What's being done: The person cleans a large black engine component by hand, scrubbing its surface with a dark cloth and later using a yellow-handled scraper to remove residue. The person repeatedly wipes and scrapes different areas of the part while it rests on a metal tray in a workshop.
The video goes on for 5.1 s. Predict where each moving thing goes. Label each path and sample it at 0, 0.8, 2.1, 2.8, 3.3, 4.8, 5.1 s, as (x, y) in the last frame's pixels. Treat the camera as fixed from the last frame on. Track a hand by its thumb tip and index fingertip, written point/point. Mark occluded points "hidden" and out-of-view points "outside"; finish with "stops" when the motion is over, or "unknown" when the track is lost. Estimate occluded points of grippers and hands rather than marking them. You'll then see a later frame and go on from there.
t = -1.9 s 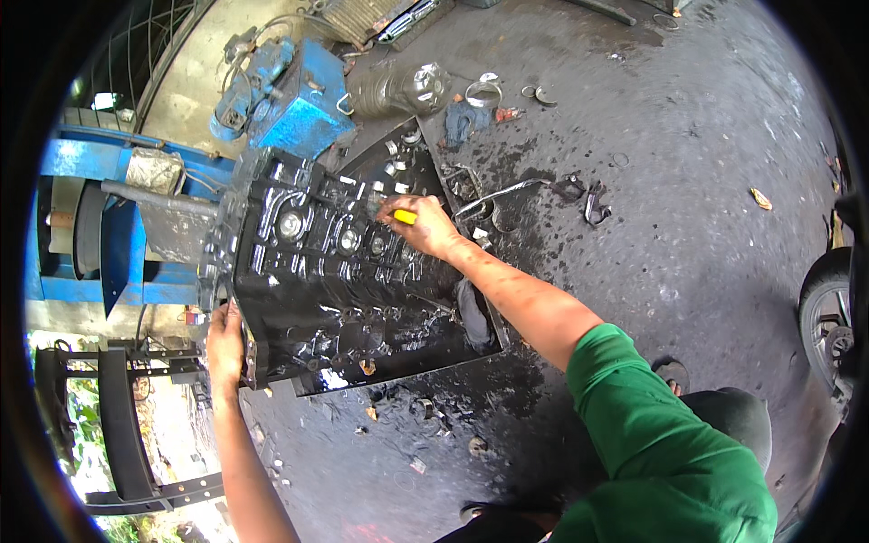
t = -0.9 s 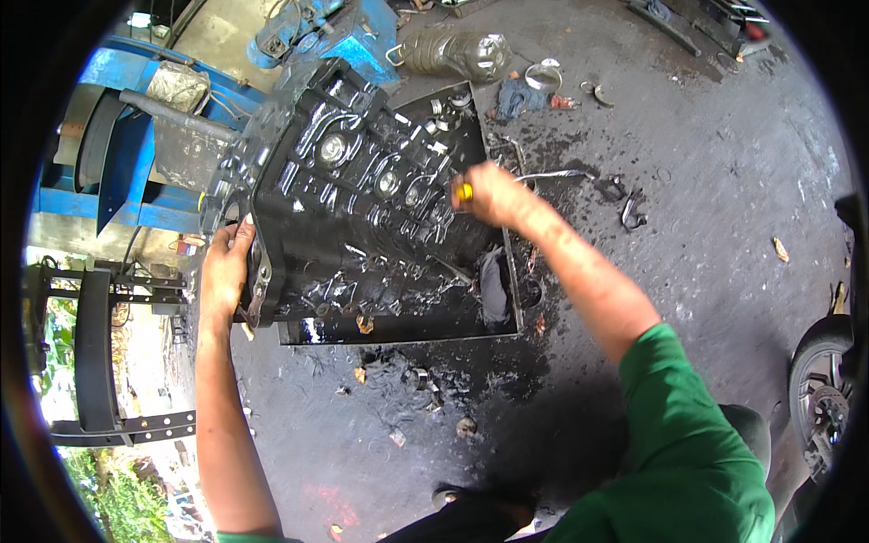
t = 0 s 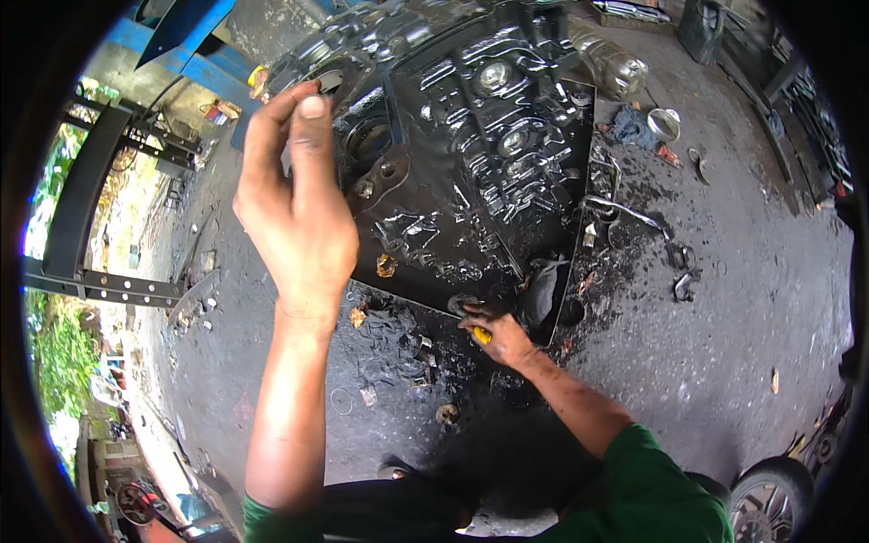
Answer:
yellow-handled brush: (475, 326) (547, 221) (529, 211) (531, 206) (556, 182) (555, 176) (571, 169)
left hand: (306, 102)/(313, 95) (305, 89)/(286, 91) (329, 92)/(318, 116) (322, 96)/(316, 124) (308, 92)/(310, 115) stops
right hand: (470, 331)/(459, 321) (538, 220)/(536, 219) (512, 210)/(516, 206) (519, 207)/(520, 209) (544, 169)/(547, 170) (548, 178)/(549, 175) (557, 171)/(558, 168)

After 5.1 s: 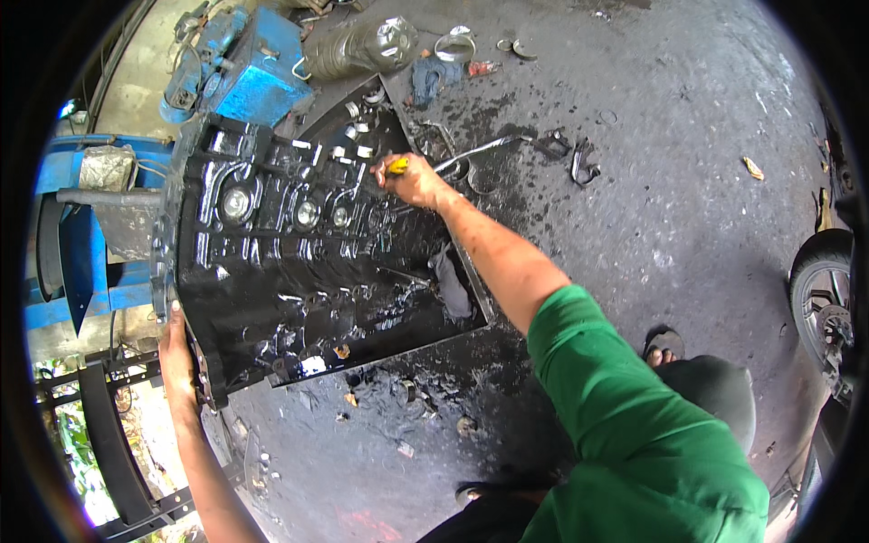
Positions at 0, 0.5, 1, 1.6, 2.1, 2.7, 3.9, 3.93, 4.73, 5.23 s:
yellow-handled brush: (394, 168) (386, 150) (406, 210) (406, 209) (395, 203) (395, 227) (371, 258) (360, 258) (344, 277) (300, 322)
large black engine block: (278, 258) (278, 258) (278, 258) (278, 258) (278, 258) (278, 258) (278, 258) (278, 258) (269, 260) (263, 270)
left hand: (170, 303)/(190, 308) (174, 303)/(195, 309) (173, 303)/(187, 311) (174, 304)/(187, 315) (173, 306)/(187, 314) (173, 305)/(190, 314) (150, 354)/(163, 333) (149, 357)/(161, 334) (143, 400)/(147, 379) (146, 370)/(149, 359)
right hand: (384, 181)/(381, 178) (384, 167)/(384, 165) (389, 210)/(393, 206) (383, 210)/(398, 206) (379, 208)/(382, 204) (374, 228)/(382, 224) (353, 252)/(351, 245) (346, 253)/(344, 246) (327, 268)/(331, 268) (292, 306)/(298, 301)

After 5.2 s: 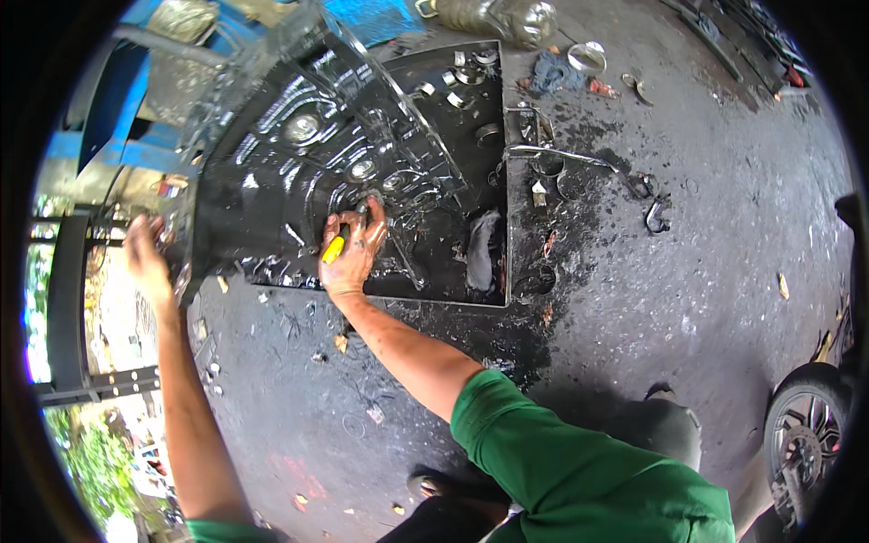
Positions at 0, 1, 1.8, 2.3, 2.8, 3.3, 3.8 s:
yellow-handled brush: (338, 242) (486, 237) (473, 229) (457, 233) (451, 218) stops
left hand: (138, 228)/(145, 217) (198, 176)/(194, 171) (193, 205)/(192, 191) stops
right hand: (337, 221)/(346, 218) (472, 234)/(474, 230) (460, 219)/(464, 218) (457, 222)/(454, 218) (437, 207)/(438, 204) (437, 217)/(436, 213) (437, 219)/(433, 214)

